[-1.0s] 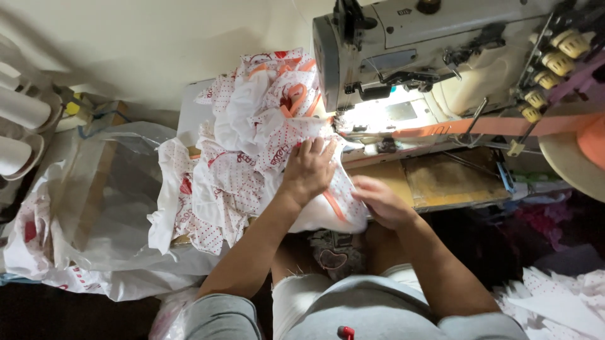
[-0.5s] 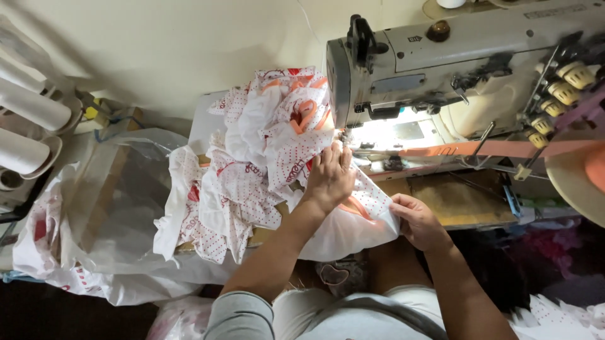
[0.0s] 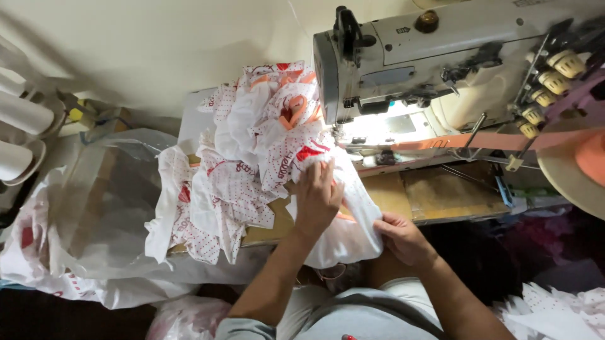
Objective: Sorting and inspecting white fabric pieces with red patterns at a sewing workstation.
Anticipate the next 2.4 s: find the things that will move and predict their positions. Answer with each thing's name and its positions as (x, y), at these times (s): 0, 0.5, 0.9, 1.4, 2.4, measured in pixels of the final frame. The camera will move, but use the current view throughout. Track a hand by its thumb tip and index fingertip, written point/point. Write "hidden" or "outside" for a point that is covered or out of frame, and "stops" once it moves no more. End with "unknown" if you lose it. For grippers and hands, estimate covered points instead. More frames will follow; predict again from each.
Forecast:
white fabric piece with red pattern and orange trim: (342, 210) (324, 196) (332, 196) (331, 197) (298, 153)
left hand: (342, 185)/(336, 163) (321, 135)/(315, 116) (315, 229)/(321, 225) (304, 228)/(313, 222) (253, 164)/(250, 144)
right hand: (374, 222)/(368, 221) (343, 191)/(346, 196) (340, 204)/(338, 197) (360, 205)/(359, 194) (280, 205)/(282, 203)

